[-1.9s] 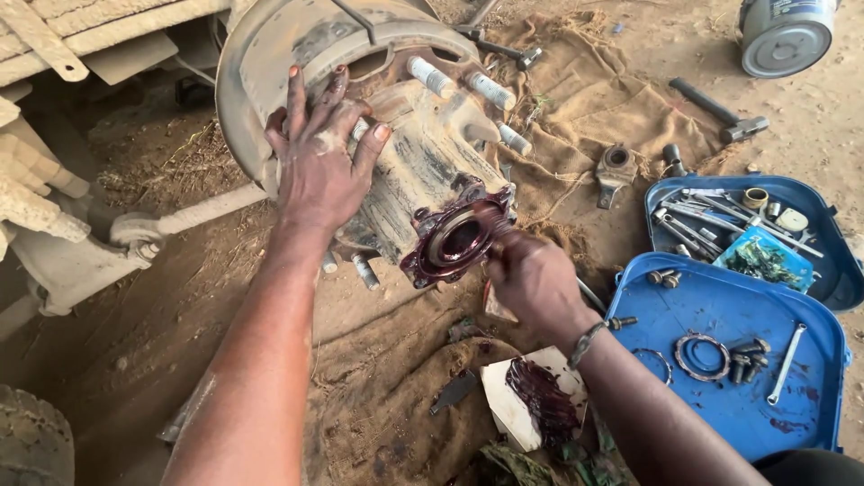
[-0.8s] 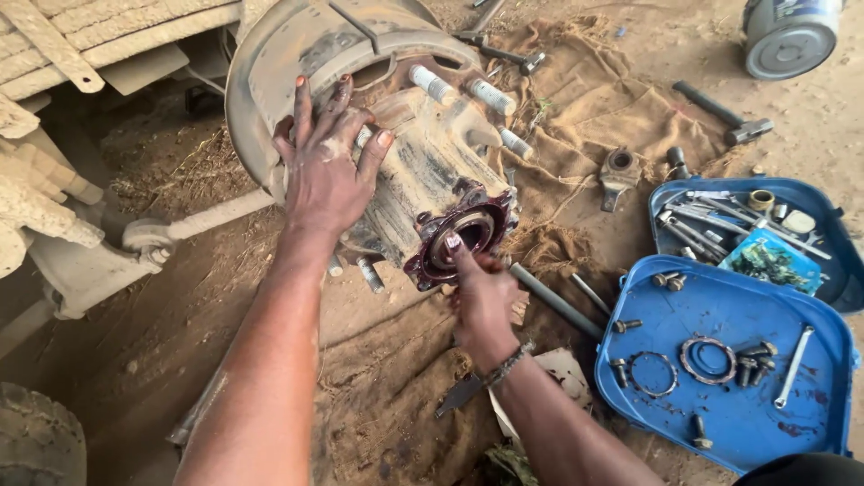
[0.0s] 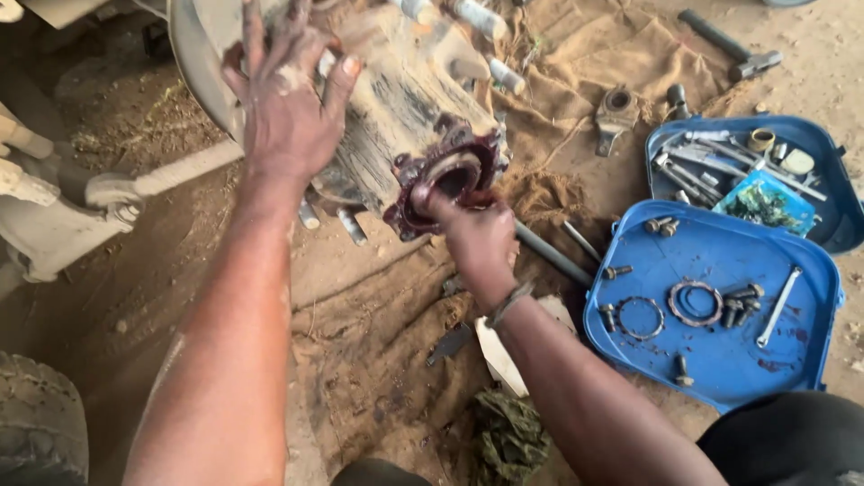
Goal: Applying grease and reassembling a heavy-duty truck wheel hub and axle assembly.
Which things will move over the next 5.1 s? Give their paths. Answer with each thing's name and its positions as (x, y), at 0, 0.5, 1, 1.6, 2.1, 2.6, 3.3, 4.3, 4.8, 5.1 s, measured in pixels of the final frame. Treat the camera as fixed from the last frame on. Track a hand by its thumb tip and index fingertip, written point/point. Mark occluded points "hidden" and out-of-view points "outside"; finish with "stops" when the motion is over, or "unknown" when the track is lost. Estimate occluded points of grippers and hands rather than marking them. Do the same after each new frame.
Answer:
greasy olive-green rag: (510, 433) (510, 433) (559, 461) outside (508, 353) outside (503, 407) (539, 384) (510, 419) (427, 356)
left hand: (354, 60)/(334, 45) (367, 53)/(346, 45) (384, 43)/outside (480, 399)/(510, 367) (480, 301)/(496, 312) (555, 456)/(538, 385) (501, 386)/(506, 389) (573, 383)/(551, 342) (478, 347)/(499, 340) (403, 331)/(410, 327)
right hand: (428, 205)/(476, 190) (495, 354)/(492, 347) (491, 389)/(488, 384) (580, 351)/(528, 352) (540, 417)/(525, 360) (561, 485)/(535, 471) (628, 427)/(536, 364) (553, 341)/(516, 319) (500, 399)/(490, 359) (461, 251)/(498, 185)

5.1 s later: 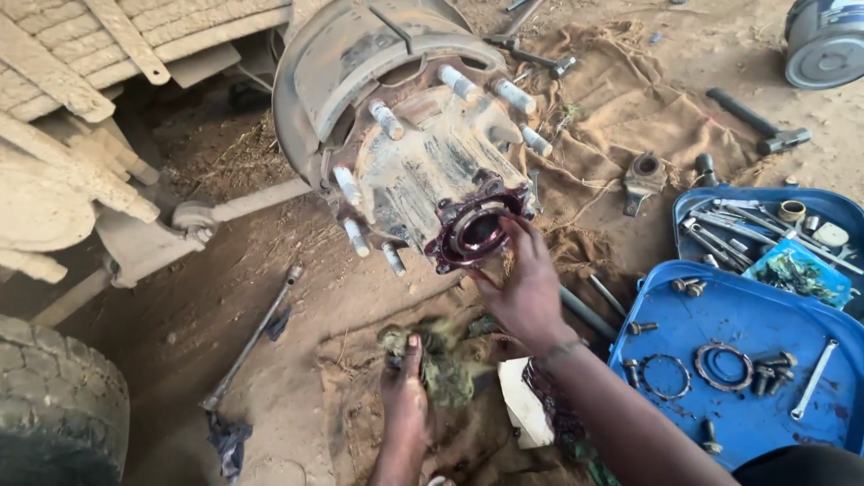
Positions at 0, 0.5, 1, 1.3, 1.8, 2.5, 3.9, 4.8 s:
right hand: (473, 276)/(507, 223) (455, 245)/(505, 223) (453, 249)/(514, 224) (464, 227)/(496, 241) (459, 256)/(509, 206) (466, 252)/(513, 227) (469, 260)/(513, 202) (461, 225)/(512, 219)

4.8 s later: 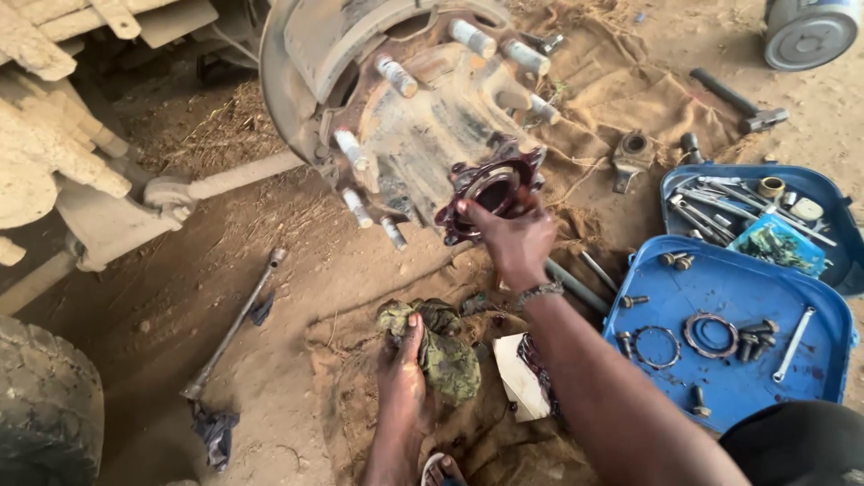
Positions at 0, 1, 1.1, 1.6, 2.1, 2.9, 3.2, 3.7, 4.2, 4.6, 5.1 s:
greasy olive-green rag: (437, 347) (442, 347) (441, 352) (438, 347) (445, 350) (442, 346) (437, 347) (441, 349) (439, 336) (514, 348) (502, 282)
left hand: (416, 317)/(418, 320) (416, 320)/(426, 317) (415, 321)/(424, 316) (414, 318)/(420, 318) (420, 312)/(425, 311) (409, 316)/(431, 311) (385, 316)/(424, 291) (386, 315)/(426, 289) (402, 313)/(428, 297) (436, 321)/(456, 320) (464, 319)/(476, 310)
right hand: (467, 198)/(517, 194) (476, 219)/(519, 198) (467, 228)/(531, 176) (472, 215)/(523, 193) (478, 189)/(496, 210) (468, 217)/(525, 176) (470, 214)/(514, 191) (463, 210)/(515, 187) (480, 363)/(474, 355) (529, 310)/(509, 297) (480, 233)/(522, 190)

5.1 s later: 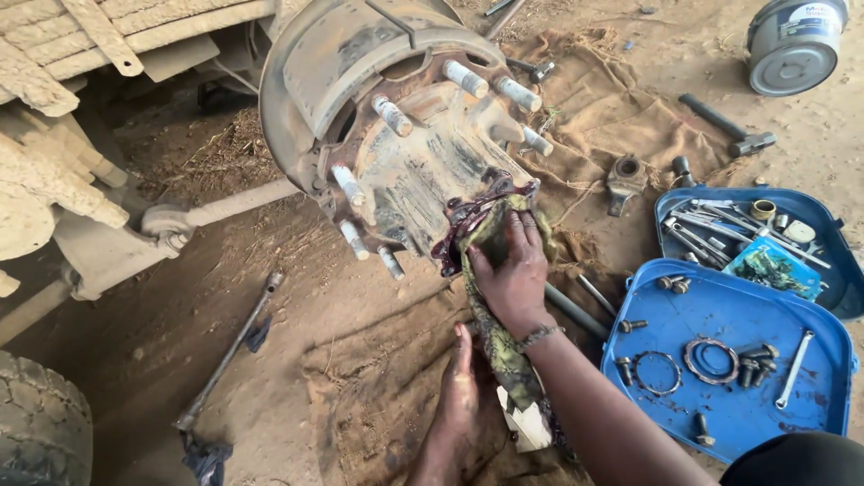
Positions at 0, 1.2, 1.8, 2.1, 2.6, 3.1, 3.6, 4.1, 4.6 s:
greasy olive-green rag: (497, 304) (477, 293) (472, 281) (530, 323) (535, 317) (522, 247) (493, 252) (503, 243) (492, 264)
left hand: (459, 341)/(471, 330) (464, 342)/(469, 332) (470, 342)/(454, 338) (477, 356)/(475, 348) (479, 354)/(471, 347) (477, 346)/(484, 353) stops
right hand: (474, 254)/(516, 213) (473, 226)/(514, 219) (488, 232)/(496, 242) (565, 271)/(544, 274) (571, 273)/(546, 272) (475, 258)/(505, 225) (465, 256)/(532, 219) (476, 251)/(501, 229) (464, 247)/(528, 214)

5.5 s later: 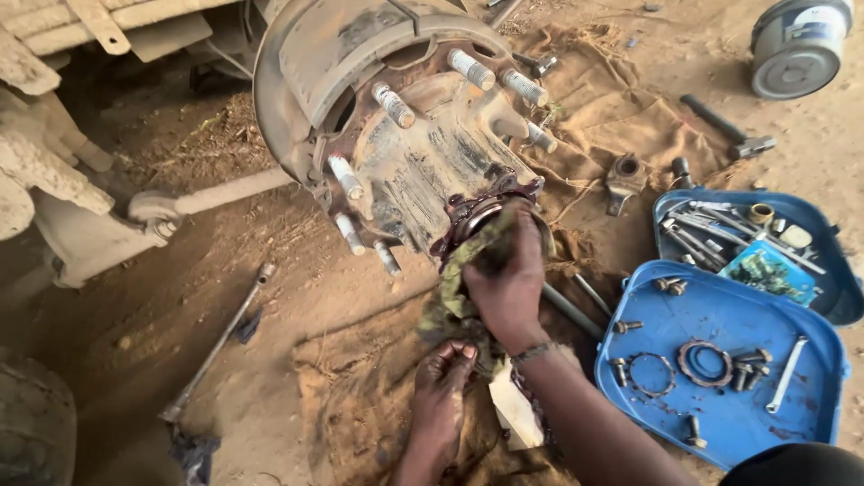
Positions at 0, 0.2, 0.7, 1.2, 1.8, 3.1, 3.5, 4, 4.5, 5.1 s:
greasy olive-green rag: (473, 274) (478, 274) (511, 293) (481, 266) (477, 276) (513, 290) (523, 328) (500, 276) (495, 265) (519, 323)
left hand: (472, 352)/(475, 354) (467, 352)/(470, 358) (462, 351)/(466, 358) (458, 353)/(462, 353) (465, 347)/(474, 352) (469, 348)/(474, 359) (473, 335)/(478, 314) (475, 326)/(492, 315) (460, 330)/(489, 317) (496, 340)/(504, 333)
right hand: (475, 259)/(525, 224) (477, 234)/(517, 194) (545, 243)/(526, 228) (479, 260)/(521, 220) (496, 251)/(514, 202) (564, 282)/(580, 265) (551, 310)/(529, 301) (489, 265)/(511, 203) (475, 265)/(510, 204) (546, 259)/(542, 253)

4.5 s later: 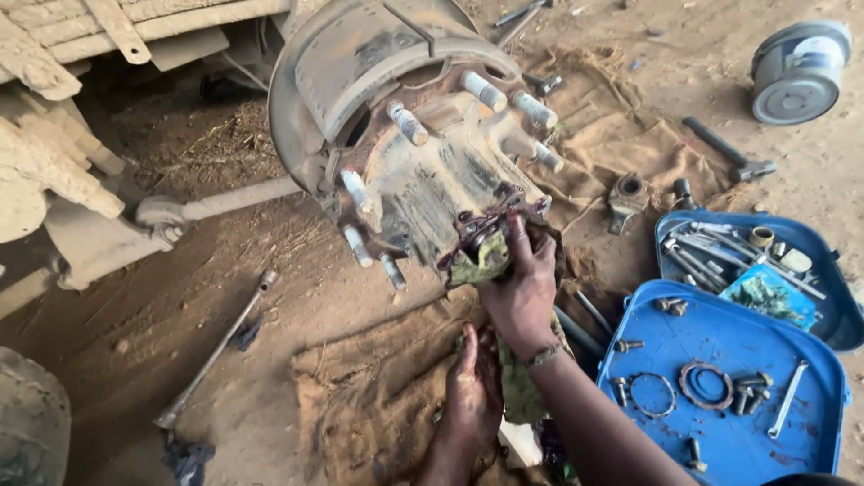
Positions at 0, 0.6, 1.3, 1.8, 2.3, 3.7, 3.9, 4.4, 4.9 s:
greasy olive-green rag: (499, 277) (523, 334) (516, 345) (489, 315) (482, 319) (498, 314) (518, 352) (457, 366) (510, 221)
left hand: (463, 341)/(492, 329) (500, 352)/(508, 345) (468, 337)/(484, 327) (457, 325)/(474, 314) (465, 336)/(468, 313) (486, 340)/(490, 334) (494, 367)/(483, 360) (440, 359)/(439, 354) (417, 359)/(440, 351)
right hand: (480, 276)/(515, 217) (550, 272)/(545, 266) (538, 293)/(533, 288) (483, 272)/(516, 219) (482, 252)/(502, 257) (493, 267)/(511, 272) (541, 306)/(541, 314) (484, 410)/(487, 359) (525, 236)/(520, 215)

